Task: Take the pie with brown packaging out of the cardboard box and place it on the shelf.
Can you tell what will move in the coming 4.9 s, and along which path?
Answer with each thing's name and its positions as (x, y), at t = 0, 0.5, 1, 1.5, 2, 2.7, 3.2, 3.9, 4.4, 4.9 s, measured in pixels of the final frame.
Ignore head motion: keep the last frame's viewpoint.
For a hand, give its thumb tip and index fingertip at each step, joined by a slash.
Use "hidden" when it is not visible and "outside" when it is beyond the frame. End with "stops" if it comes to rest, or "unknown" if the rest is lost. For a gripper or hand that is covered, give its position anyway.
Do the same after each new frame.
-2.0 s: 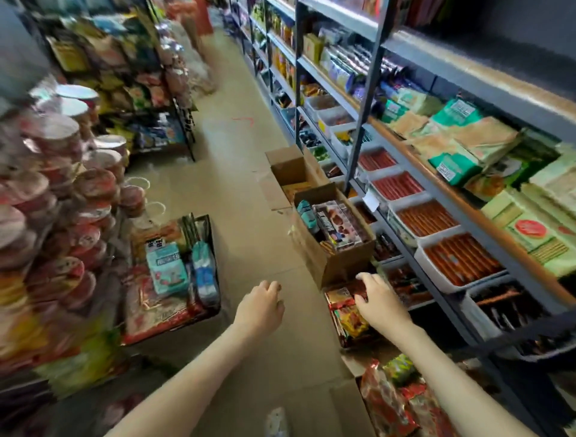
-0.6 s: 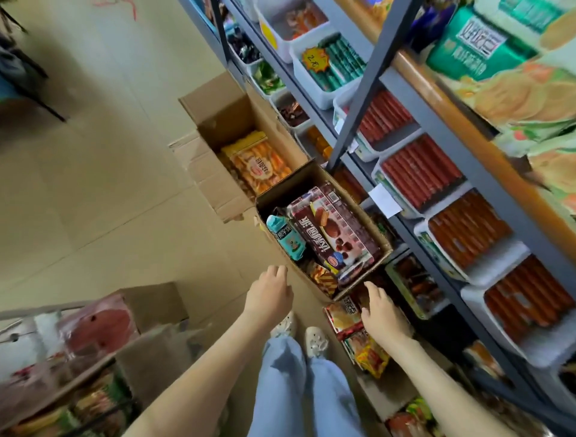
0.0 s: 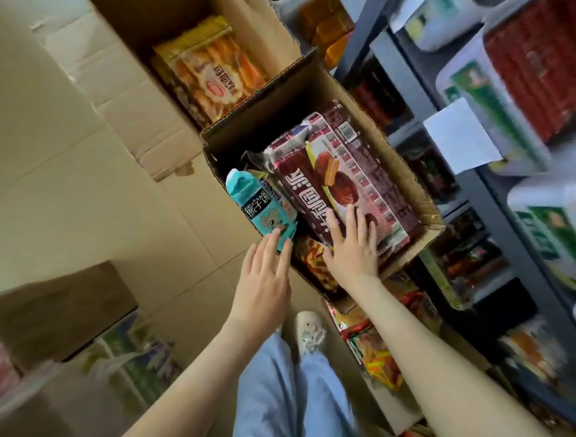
brown chocolate pie pack: (344, 185) (351, 183) (406, 256) hidden hidden hidden hidden hidden hidden hidden
teal biscuit packet: (262, 207) (255, 203) (262, 222) hidden hidden hidden hidden hidden hidden hidden
left hand: (278, 293)/(280, 247) (283, 247)/(307, 204) (437, 194)/(440, 172) unknown
right hand: (327, 251)/(333, 211) (346, 231)/(342, 228) (521, 248)/(538, 257) unknown

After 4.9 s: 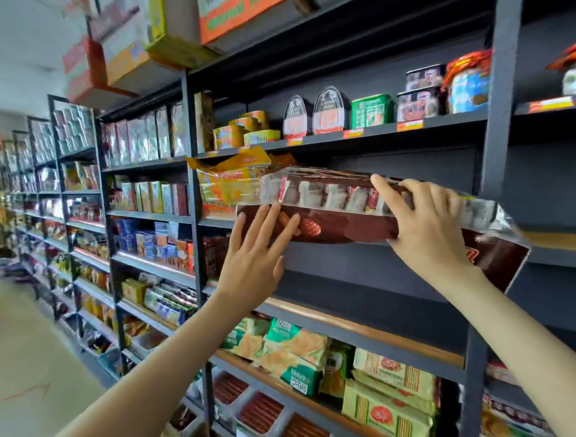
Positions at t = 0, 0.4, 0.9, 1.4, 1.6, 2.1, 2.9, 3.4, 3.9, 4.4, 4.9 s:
brown chocolate pie pack: (369, 216) (360, 197) (328, 194) (333, 190) (331, 190) (329, 192) (343, 192) (287, 194) hidden hidden hidden
left hand: (276, 255)/(291, 213) (285, 239)/(289, 199) (274, 217)/(275, 193) (261, 195)/(261, 174) (262, 194)/(262, 173) (264, 193)/(263, 173) (264, 194)/(262, 173) (256, 205)/(256, 188) (193, 425)/(194, 409) outside outside
right hand: (387, 227)/(385, 174) (376, 203)/(358, 162) (342, 203)/(327, 168) (340, 181)/(336, 160) (335, 172)/(330, 151) (320, 214)/(302, 187) (337, 206)/(311, 190) (265, 209)/(265, 197) (223, 380)/(220, 368) outside outside

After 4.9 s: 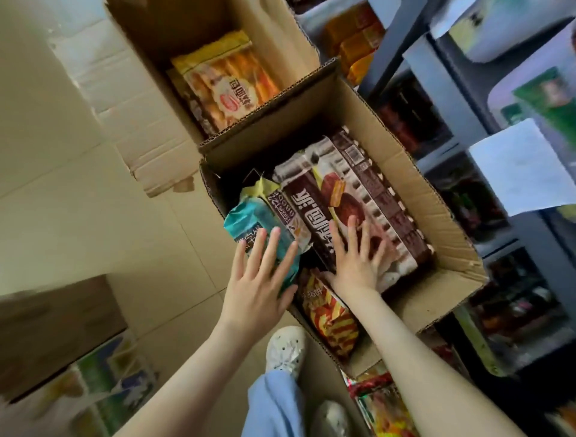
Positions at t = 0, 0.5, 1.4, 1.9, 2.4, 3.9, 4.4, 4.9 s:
brown chocolate pie pack: (351, 212) (349, 216) (358, 233) (559, 326) hidden hidden hidden hidden
left hand: (293, 281)/(289, 242) (290, 281)/(290, 244) (406, 227)/(420, 182) unknown
right hand: (321, 269)/(339, 219) (351, 264)/(348, 254) (409, 331)/(500, 193) unknown

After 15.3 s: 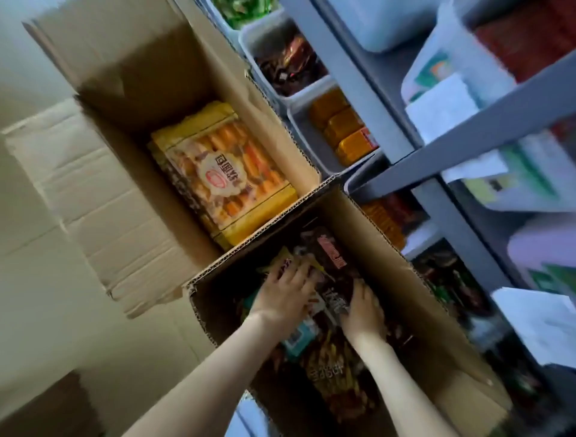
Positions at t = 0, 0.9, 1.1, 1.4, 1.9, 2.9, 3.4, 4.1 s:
brown chocolate pie pack: (340, 279) (334, 292) (332, 296) (341, 315) (435, 405) hidden hidden hidden
teal biscuit packet: (290, 329) (261, 328) (259, 327) (252, 327) outside hidden hidden hidden
yellow and purple snack packet: (290, 268) (272, 284) (273, 284) (269, 292) hidden hidden hidden hidden
left hand: (311, 296)/(319, 261) (299, 322)/(314, 286) (298, 324)/(310, 288) (301, 332)/(331, 289) (407, 398)/(461, 336) unknown
right hand: (341, 308)/(358, 273) (323, 317)/(338, 282) (335, 300)/(352, 280) (340, 332)/(346, 321) outside unknown

